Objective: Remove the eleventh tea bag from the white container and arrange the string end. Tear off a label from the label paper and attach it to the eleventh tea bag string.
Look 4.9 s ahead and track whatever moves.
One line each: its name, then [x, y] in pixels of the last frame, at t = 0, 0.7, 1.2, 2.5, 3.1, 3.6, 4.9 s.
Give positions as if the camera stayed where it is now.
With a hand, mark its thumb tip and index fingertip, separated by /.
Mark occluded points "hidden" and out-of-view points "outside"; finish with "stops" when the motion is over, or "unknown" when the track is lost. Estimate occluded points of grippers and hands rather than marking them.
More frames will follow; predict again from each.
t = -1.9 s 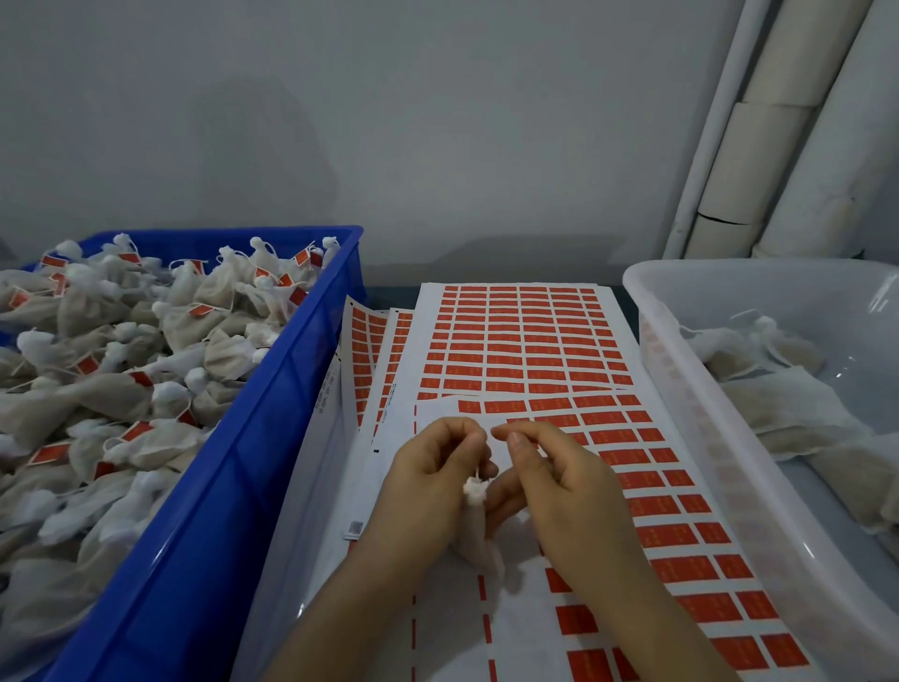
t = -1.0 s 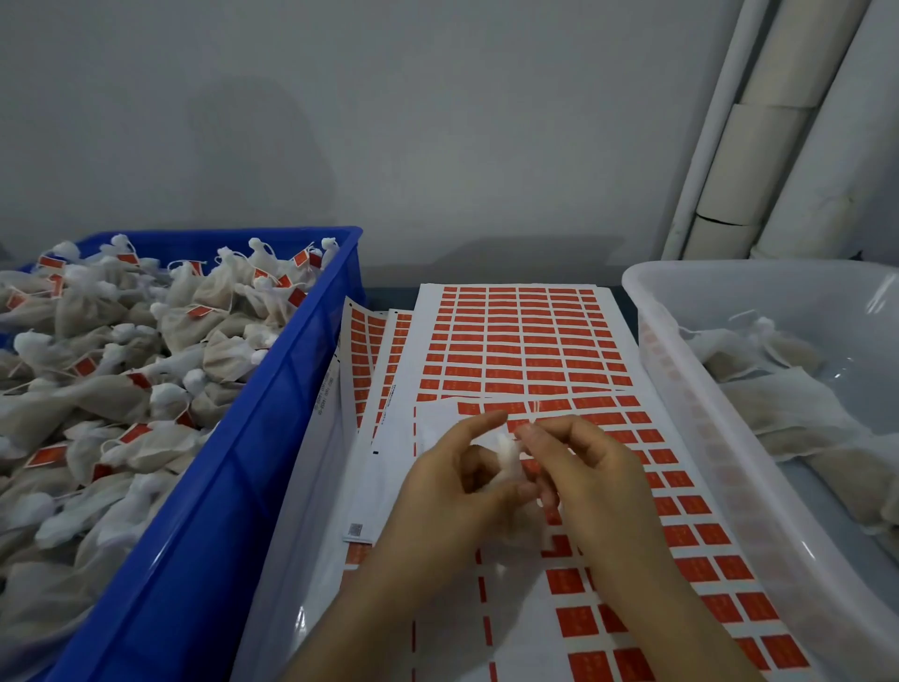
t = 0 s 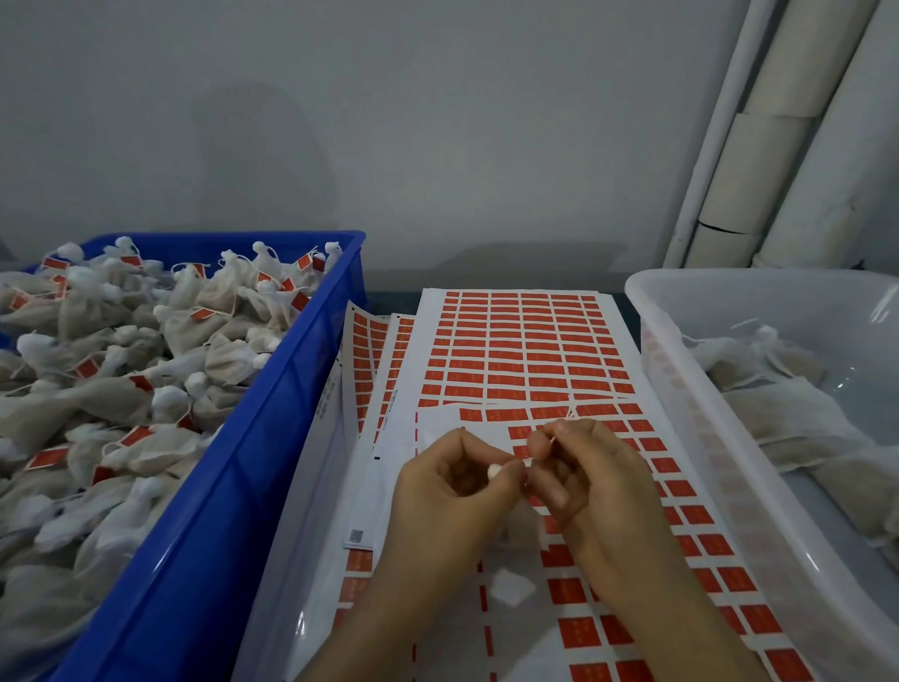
white drawstring tea bag: [517, 523] [523, 556] [516, 558] [493, 557] [470, 527] [465, 511] [461, 504]
small red label: [496, 415] [496, 415] [496, 415] [496, 415] [496, 415] [493, 405] [483, 401]
partly used sheet of red labels: [566, 551] [566, 551] [566, 551] [566, 551] [541, 522] stops
left hand: [520, 456]/[523, 462] [523, 480]/[538, 462] [533, 465]/[541, 493] [464, 441]/[471, 455] [441, 415]/[434, 416] [450, 410]/[456, 422] [451, 404]/[459, 414]
right hand: [552, 419]/[532, 443] [561, 418]/[543, 439] [545, 429]/[531, 407] [496, 422]/[494, 389] [484, 394]/[478, 375] [446, 422]/[474, 380] [463, 419]/[472, 397]

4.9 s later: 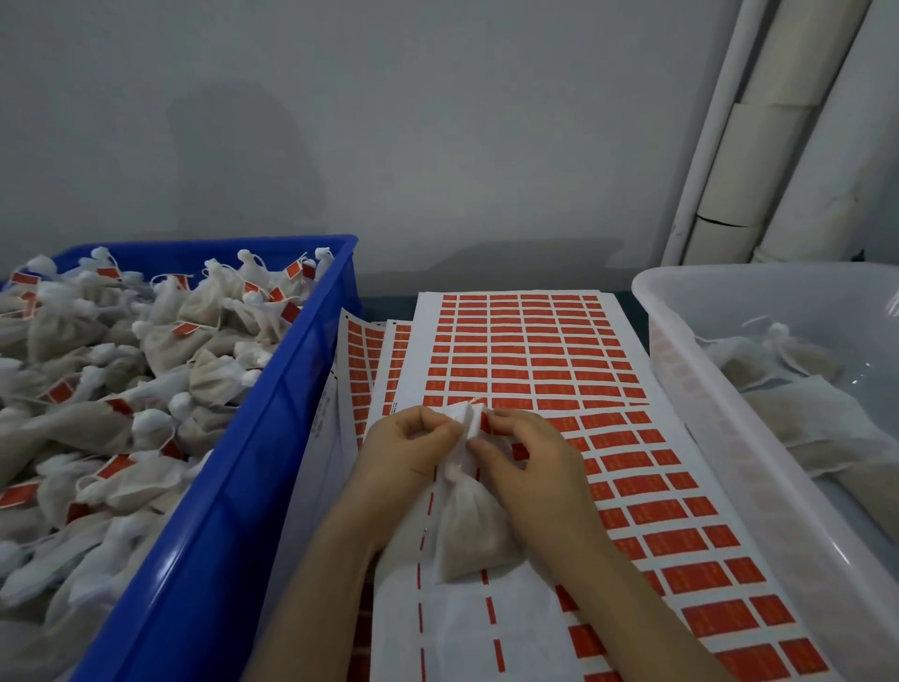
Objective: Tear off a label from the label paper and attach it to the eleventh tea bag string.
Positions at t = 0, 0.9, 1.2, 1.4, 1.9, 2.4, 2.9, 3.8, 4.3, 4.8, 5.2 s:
small red label: [489, 412] [489, 418] [489, 418] [494, 415] [568, 385] [538, 379] [521, 401] [496, 404] [497, 404] [498, 405] [504, 404]
left hand: [456, 418]/[466, 430] [460, 417]/[470, 426] [462, 417]/[471, 427] [462, 418]/[471, 425] [443, 418]/[442, 426] [466, 403]/[463, 402] [466, 391]/[469, 388] [474, 392]/[477, 379] [490, 399]/[499, 387] stops
right hand: [469, 434]/[478, 409] [477, 426]/[487, 411] [489, 420]/[491, 414] [496, 416]/[499, 416] [588, 379]/[574, 389] [529, 390]/[537, 382] [521, 396]/[519, 390] [512, 401]/[502, 366] [507, 399]/[516, 359] [508, 397]/[520, 359] [519, 390]/[522, 360]

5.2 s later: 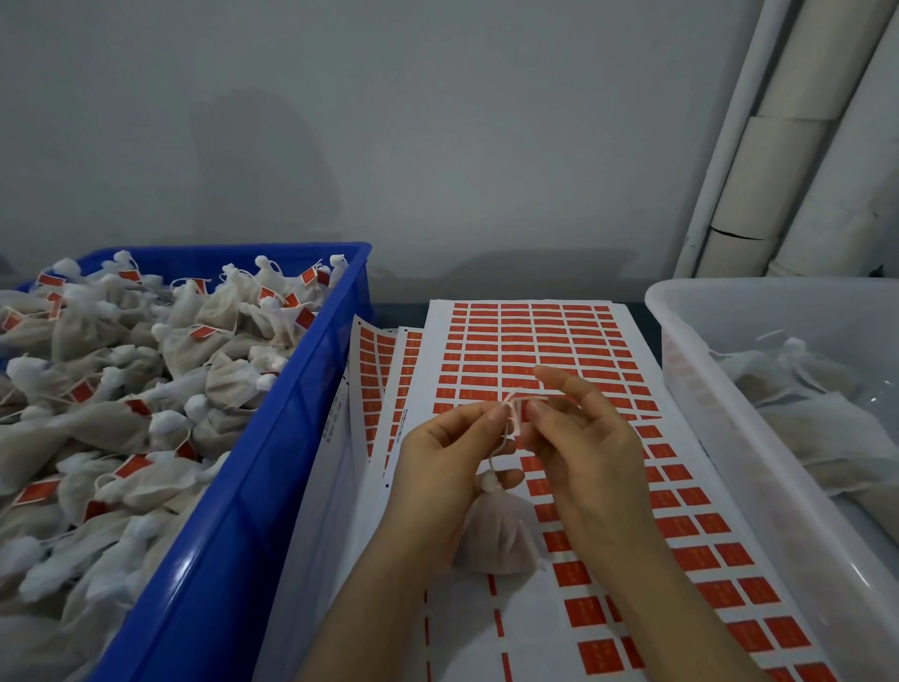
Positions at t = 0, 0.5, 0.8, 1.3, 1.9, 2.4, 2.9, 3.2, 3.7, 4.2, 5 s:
white drawstring tea bag: [499, 532] [497, 532] [497, 535] [500, 532] [493, 530] [494, 513] [496, 515] [497, 518] [487, 519] [488, 520] hidden
small red label: [515, 413] [508, 418] [508, 417] [513, 413] [516, 415] [518, 414] [519, 410] [529, 422] [510, 404] [511, 407] [494, 432]
left hand: [503, 408]/[514, 398] [500, 406]/[516, 399] [506, 407]/[518, 401] [506, 400]/[525, 398] [509, 407]/[496, 370] [524, 415]/[510, 405] [518, 431]/[519, 398] [520, 422]/[526, 400] [500, 408]/[506, 395] [500, 406]/[506, 392] [484, 433]/[491, 435]
right hand: [531, 401]/[534, 370] [518, 412]/[523, 375] [521, 411]/[527, 373] [529, 405]/[537, 375] [550, 387]/[534, 383] [529, 400]/[531, 404] [517, 405]/[524, 409] [553, 388]/[548, 366] [516, 411]/[519, 391] [520, 407]/[521, 397] [501, 426]/[503, 435]

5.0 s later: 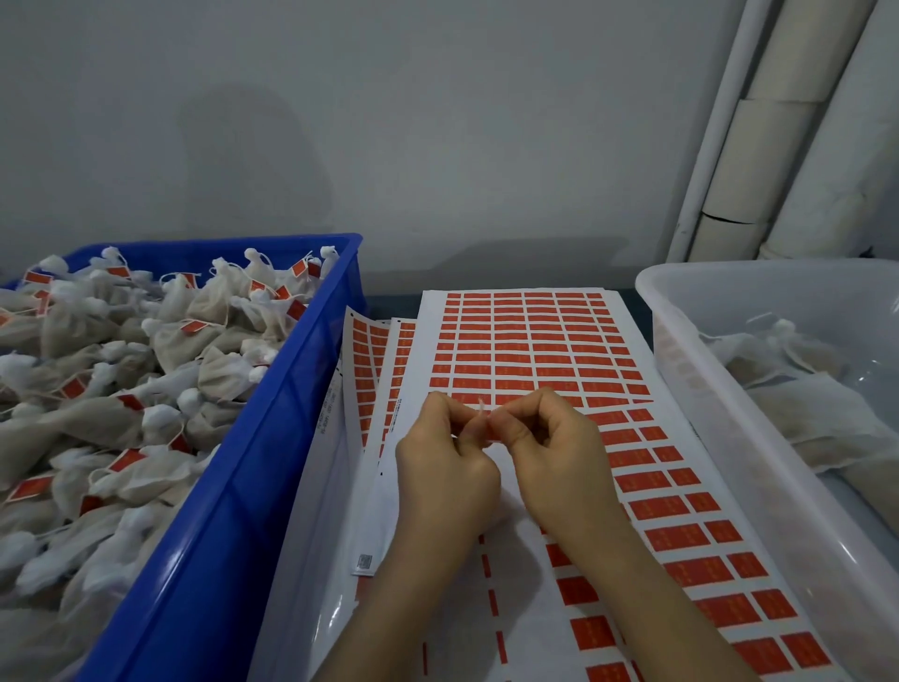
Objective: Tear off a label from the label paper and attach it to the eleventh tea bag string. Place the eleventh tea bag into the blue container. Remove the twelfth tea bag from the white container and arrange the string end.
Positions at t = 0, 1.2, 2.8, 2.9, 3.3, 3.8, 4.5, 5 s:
small red label: [486, 418] [456, 407] hidden hidden hidden hidden hidden hidden
left hand: [477, 420]/[483, 420] [414, 363]/[453, 374] unknown
right hand: [493, 412]/[495, 420] [478, 410]/[487, 424] [516, 406]/[502, 400] [510, 425]/[493, 419] [568, 386]/[550, 356] outside/[874, 572] outside outside

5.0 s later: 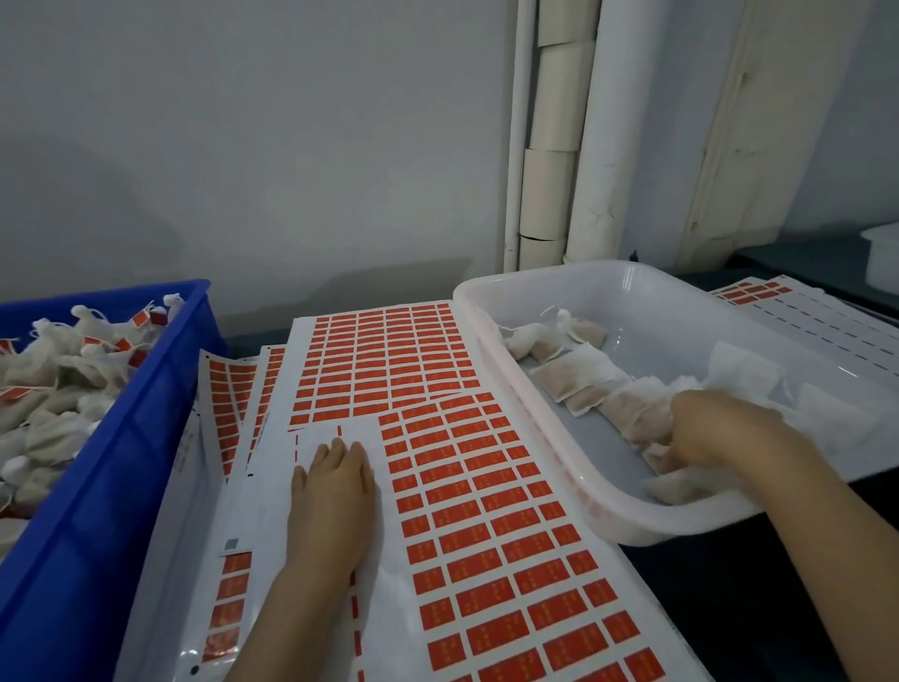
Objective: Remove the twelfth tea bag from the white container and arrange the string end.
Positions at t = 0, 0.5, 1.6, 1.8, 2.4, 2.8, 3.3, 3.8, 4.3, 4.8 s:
white drawstring tea bag: [669, 456] [576, 383] [376, 445] [374, 447] [360, 456] [358, 454] [382, 461] [399, 455] [365, 443] [367, 473]
left hand: [373, 461]/[355, 428] [372, 456]/[350, 421] [370, 426]/[362, 439] [367, 428]/[359, 441] [394, 433]/[381, 440] [382, 444]/[373, 439] [410, 439]/[423, 447] [423, 460]/[413, 482] [379, 448]/[370, 419] [354, 414]/[382, 449]
right hand: [648, 456]/[679, 427] [555, 333]/[561, 356] [412, 411]/[410, 404] [409, 414]/[409, 408] [393, 413]/[389, 425] [412, 397]/[390, 408] [426, 388]/[401, 401] [450, 371]/[434, 391] [377, 430]/[382, 426] [355, 464]/[345, 479]

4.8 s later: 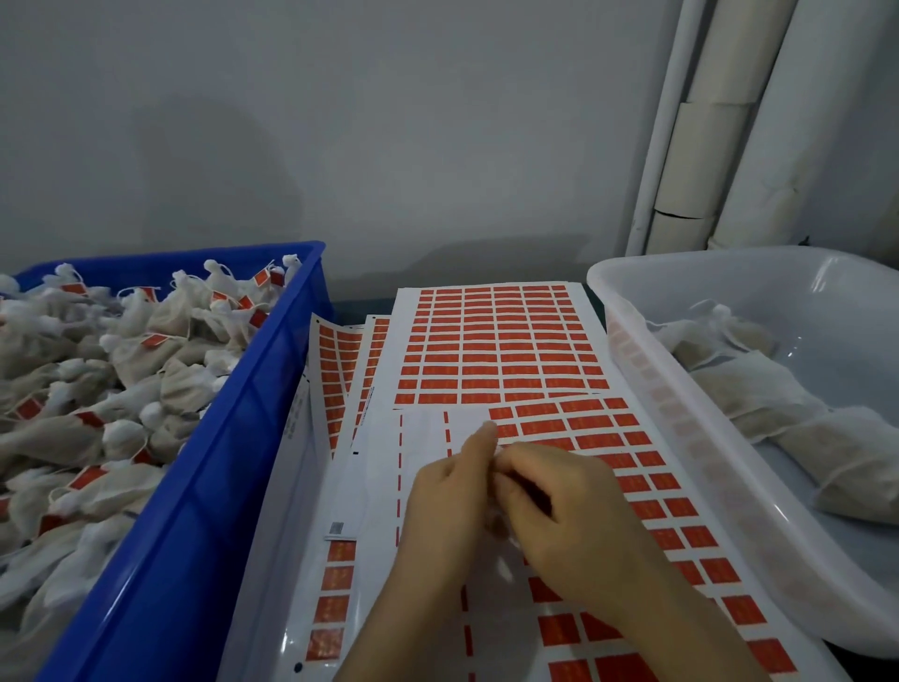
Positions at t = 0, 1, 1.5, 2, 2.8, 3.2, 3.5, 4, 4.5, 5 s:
white drawstring tea bag: [493, 485] [479, 445] [481, 459] [480, 467] [472, 457] [469, 453] [469, 454] [487, 447] [489, 505] [470, 521]
left hand: [479, 410]/[509, 457] [483, 446]/[466, 417] [460, 422]/[449, 426] [456, 429]/[467, 470] [447, 415]/[454, 416] [446, 418]/[453, 442] [452, 424]/[454, 417] [456, 403]/[470, 389] [446, 405]/[484, 480] [475, 456]/[473, 471]
right hand: [481, 473]/[469, 489] [487, 458]/[481, 441] [478, 457]/[485, 467] [478, 489]/[488, 488] [479, 466]/[471, 450] [456, 485]/[457, 464] [462, 475]/[461, 446] [505, 434]/[509, 414] [511, 425]/[518, 438] [455, 478]/[457, 488]

